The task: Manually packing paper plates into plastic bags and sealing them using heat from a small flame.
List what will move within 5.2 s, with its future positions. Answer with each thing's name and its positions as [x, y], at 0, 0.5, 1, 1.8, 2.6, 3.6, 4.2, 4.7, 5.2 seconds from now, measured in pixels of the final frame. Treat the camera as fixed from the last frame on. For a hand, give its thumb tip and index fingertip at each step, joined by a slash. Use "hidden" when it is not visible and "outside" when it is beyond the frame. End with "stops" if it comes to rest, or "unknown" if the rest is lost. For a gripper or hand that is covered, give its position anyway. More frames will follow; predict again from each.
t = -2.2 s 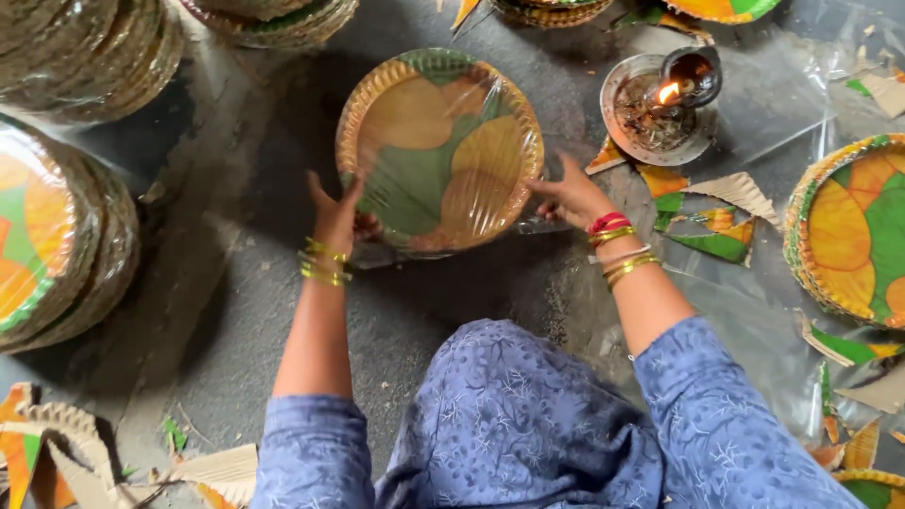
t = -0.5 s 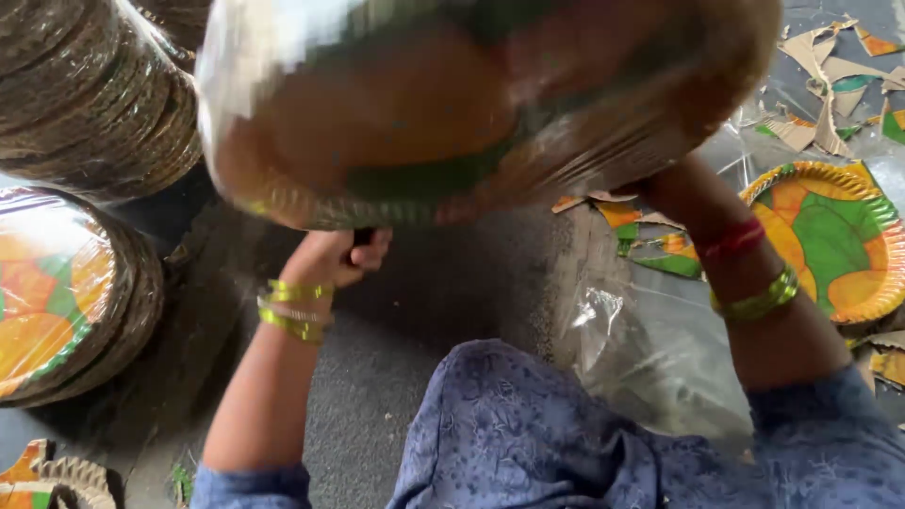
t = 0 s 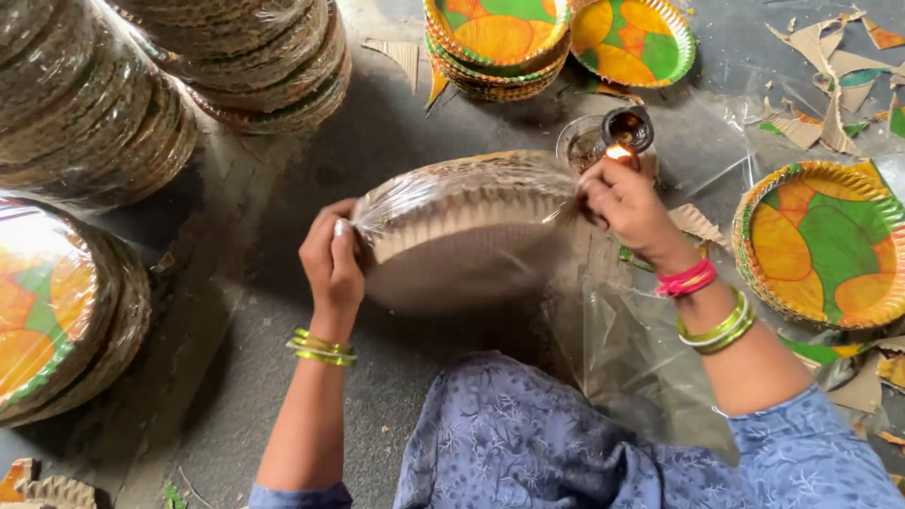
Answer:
plastic-wrapped stack of paper plates: [467, 226] [499, 234] [536, 237] [543, 226] [558, 267] [560, 265] [562, 251] [548, 273] [131, 179]
left hand: [346, 228]/[364, 222] [402, 185]/[410, 209] [463, 164]/[462, 188] [466, 153]/[466, 171] [518, 197]/[516, 202] [497, 226]/[485, 215] [495, 187]/[490, 199] [463, 198]/[469, 202] [163, 240]/[56, 246]
right hand: [590, 190]/[586, 195] [602, 177]/[598, 173] [615, 167]/[619, 161] [612, 151]/[629, 151] [528, 190]/[522, 176] [613, 182]/[612, 182] [619, 171]/[617, 173] [614, 207]/[610, 201] [704, 205]/[683, 224]

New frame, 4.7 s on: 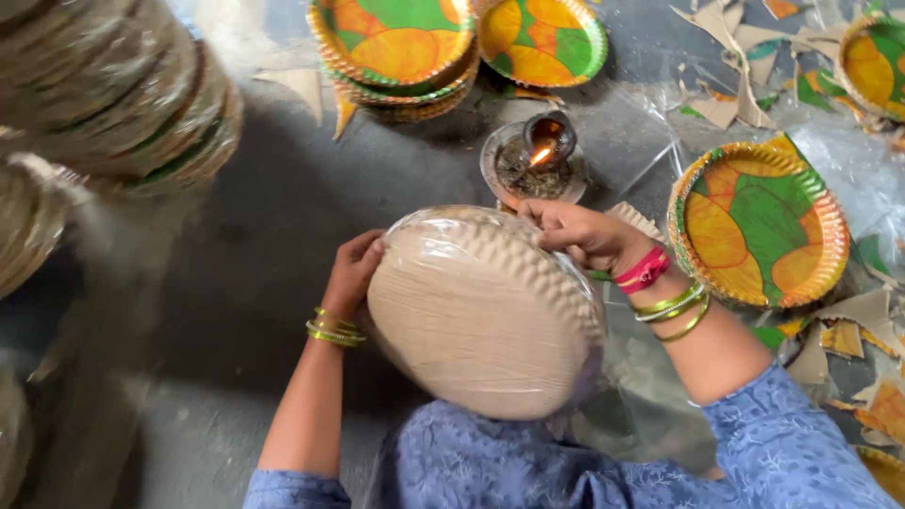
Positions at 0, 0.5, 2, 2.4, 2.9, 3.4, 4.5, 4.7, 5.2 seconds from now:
plastic-wrapped stack of paper plates: [485, 311] outside hidden hidden hidden hidden hidden hidden hidden
bunch of orange and green paper plates: [844, 463] [844, 463] [844, 463] [844, 463] [844, 463] [844, 463] [864, 480] [874, 467] outside
left hand: [384, 239]/[394, 239] outside unknown
right hand: [540, 237]/[537, 228] [635, 209]/[618, 231] [739, 285]/[729, 291] [727, 273]/[742, 251] [860, 400]/[850, 392] [721, 382]/[730, 389] outside outside outside

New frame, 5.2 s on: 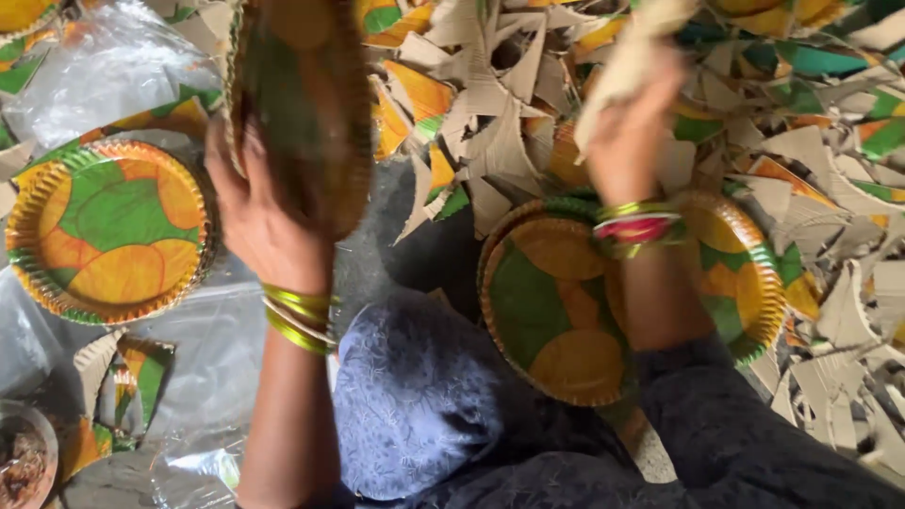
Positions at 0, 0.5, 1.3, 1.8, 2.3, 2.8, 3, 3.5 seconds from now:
bunch of orange and green paper plates: [300, 106] [323, 177] [351, 235] [321, 240] [368, 225] [368, 241] [378, 231] [438, 191]
orange and green paper plate: [559, 308] [562, 283] [412, 212] hidden hidden hidden hidden hidden
orange and green paper plate: hidden hidden [563, 271] [572, 264] [372, 202] hidden hidden hidden
orange and green paper plate: hidden hidden hidden hidden [585, 255] [593, 225] [576, 135] hidden
left hand: [304, 159]/[253, 114] [281, 248]/[260, 232] [342, 297]/[295, 273] [273, 323]/[245, 306] [336, 304]/[288, 278] [307, 317]/[266, 284] [320, 299]/[270, 265] [361, 276]/[321, 246]
right hand: [605, 112]/[635, 61] [504, 239]/[501, 206] [413, 300]/[402, 275] [491, 227]/[495, 209] [398, 332]/[379, 313] [523, 196]/[536, 181] [562, 137]/[577, 98] [622, 170]/[653, 149]

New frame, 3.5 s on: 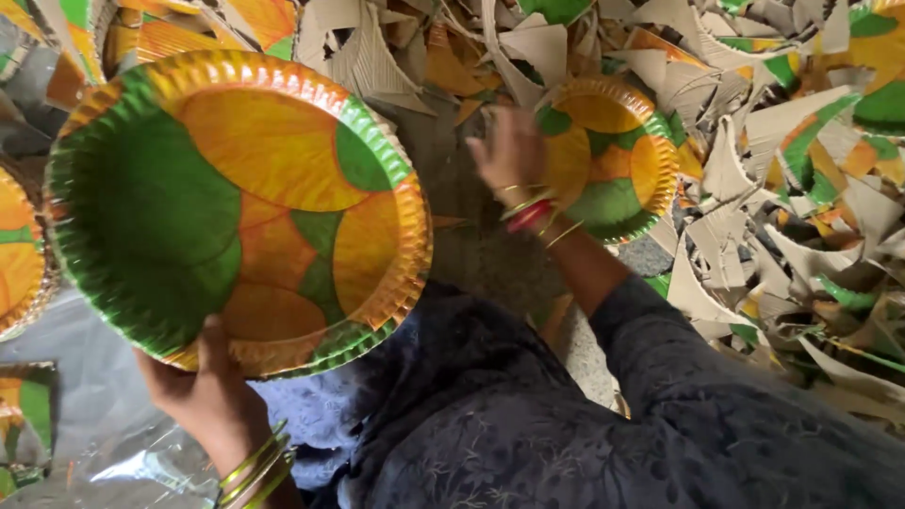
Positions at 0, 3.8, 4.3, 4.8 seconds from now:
bunch of orange and green paper plates: [238, 215] hidden hidden [277, 192]
right hand: [471, 144]/[489, 118] [525, 56]/[522, 19] outside [584, 37]/[603, 19]

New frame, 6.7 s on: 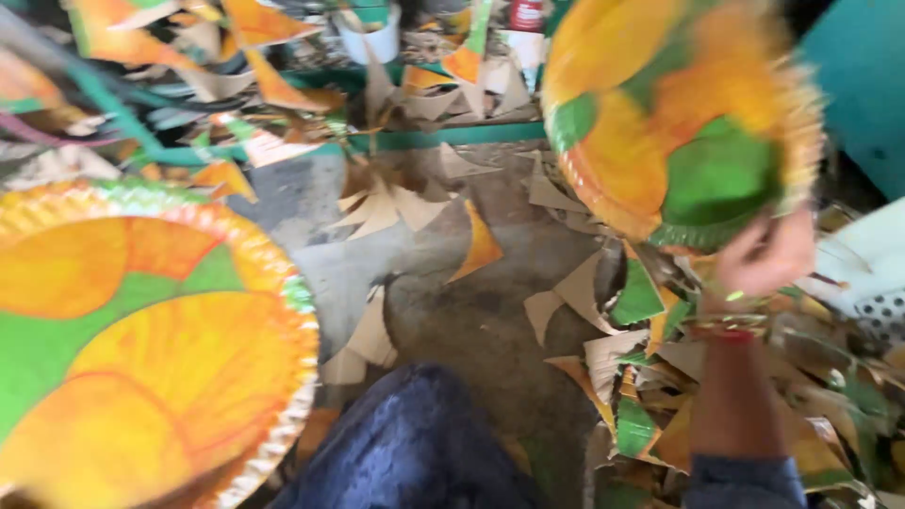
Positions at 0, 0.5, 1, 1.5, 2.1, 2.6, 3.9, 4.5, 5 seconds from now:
bunch of orange and green paper plates: [127, 353] outside outside outside outside outside stops
orange and green paper plate: [679, 113] [164, 403] hidden hidden hidden outside hidden hidden hidden
left hand: [94, 497]/[80, 469] outside outside outside outside outside outside outside outside
right hand: [765, 212]/[778, 188] [390, 315]/[371, 285] [337, 386]/[315, 404] outside outside outside outside outside unknown

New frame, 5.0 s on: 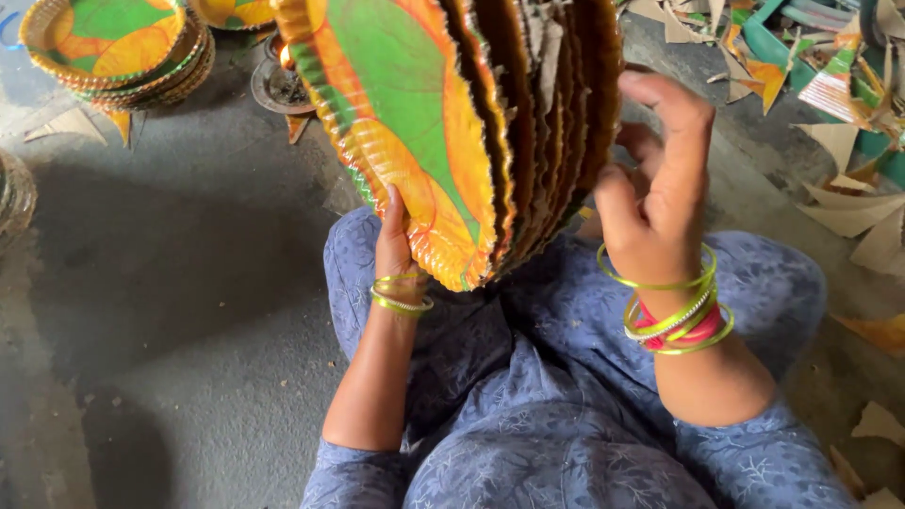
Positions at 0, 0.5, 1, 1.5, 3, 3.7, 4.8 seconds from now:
bunch of orange and green paper plates: [473, 171] [473, 171] [473, 171] [450, 181] [762, 267] [774, 258] [772, 378]
stack of orange and green paper plates: [445, 120] [443, 130] [454, 57] [502, 69] stops
orange and green paper plate: hidden [605, 76] [801, 129] [575, 137] hidden hidden hidden
orange and green paper plate: hidden hidden hidden hidden outside [800, 380] hidden
left hand: [390, 189]/[425, 172] [419, 221]/[452, 205] [415, 124]/[422, 137] [399, 164]/[379, 168] [635, 242]/[627, 193] [662, 254]/[656, 217] [544, 264]/[542, 255]
right hand: [613, 173]/[635, 99] [635, 162]/[645, 130] [893, 239]/outside [651, 188]/[661, 162] outside outside [720, 402]/[735, 350]

